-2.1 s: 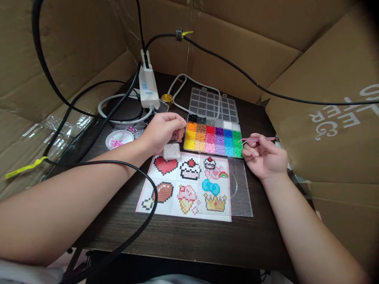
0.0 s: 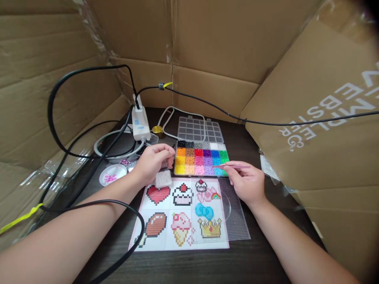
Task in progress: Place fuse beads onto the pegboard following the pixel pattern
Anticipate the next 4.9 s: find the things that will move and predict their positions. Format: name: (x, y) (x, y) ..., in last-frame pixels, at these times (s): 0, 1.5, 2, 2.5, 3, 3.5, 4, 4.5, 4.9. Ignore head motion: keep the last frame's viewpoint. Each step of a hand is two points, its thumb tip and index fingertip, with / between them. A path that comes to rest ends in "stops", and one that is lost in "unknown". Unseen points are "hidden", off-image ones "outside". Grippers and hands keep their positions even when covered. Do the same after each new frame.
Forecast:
pink tweezers: (231, 166) (225, 168) (226, 168) (226, 168) (226, 168) (226, 168) (229, 166) (221, 169) (220, 169)
right hand: (224, 165)/(222, 165) (220, 168)/(217, 169) (220, 168)/(218, 170) (220, 168)/(219, 170) (220, 168)/(219, 170) (221, 168)/(219, 170) (219, 167)/(216, 166) (213, 169)/(211, 169) (213, 169)/(211, 170)

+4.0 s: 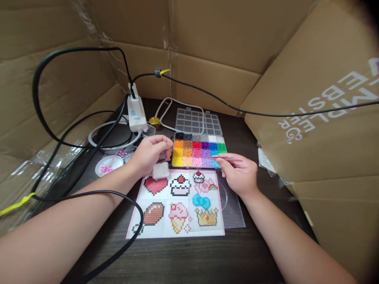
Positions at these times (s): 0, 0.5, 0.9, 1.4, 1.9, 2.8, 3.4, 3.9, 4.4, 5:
pink tweezers: (227, 159) (218, 161) (218, 161) (217, 161) (217, 161) (218, 161) (218, 172) stops
right hand: (217, 159)/(213, 159) (211, 161)/(208, 161) (210, 161)/(209, 162) (211, 161)/(209, 162) (210, 162)/(208, 161) (210, 162)/(209, 162) (208, 174)/(206, 175) stops

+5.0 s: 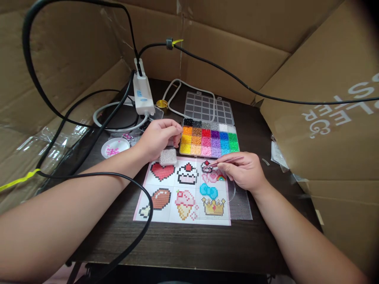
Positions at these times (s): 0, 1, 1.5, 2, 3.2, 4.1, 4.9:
pink tweezers: (227, 162) (233, 152) (233, 148) (231, 150) (230, 150) (227, 162) (227, 162)
right hand: (216, 165)/(214, 164) (222, 152)/(218, 149) (223, 149)/(220, 147) (220, 151)/(218, 149) (222, 151)/(220, 151) (216, 165)/(214, 164) (216, 164)/(213, 163)

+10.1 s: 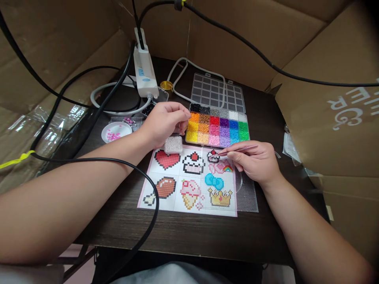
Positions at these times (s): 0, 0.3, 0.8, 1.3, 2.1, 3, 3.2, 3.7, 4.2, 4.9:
pink tweezers: (237, 151) (237, 150) (237, 150) (237, 150) (241, 145) (241, 140) (240, 139) stops
right hand: (226, 153)/(224, 153) (226, 153)/(224, 153) (225, 152)/(223, 153) (225, 153)/(223, 153) (231, 147)/(228, 147) (230, 139)/(226, 137) stops

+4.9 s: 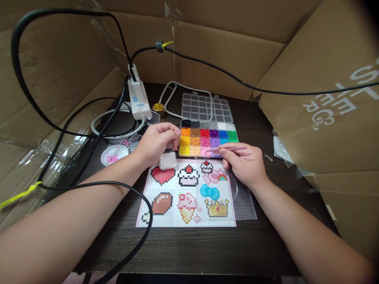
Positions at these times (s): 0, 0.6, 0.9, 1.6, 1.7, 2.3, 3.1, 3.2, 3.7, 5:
pink tweezers: (227, 148) (230, 149) (234, 159) (231, 163) (231, 163) (230, 164) (239, 156) (237, 153) (226, 151) (225, 152)
right hand: (219, 149)/(216, 151) (221, 149)/(218, 150) (221, 160)/(218, 161) (220, 166)/(217, 166) (219, 166)/(215, 166) (218, 167)/(215, 166) (225, 158)/(220, 155) (225, 155)/(221, 150) (217, 151)/(213, 151) (217, 152)/(213, 152)

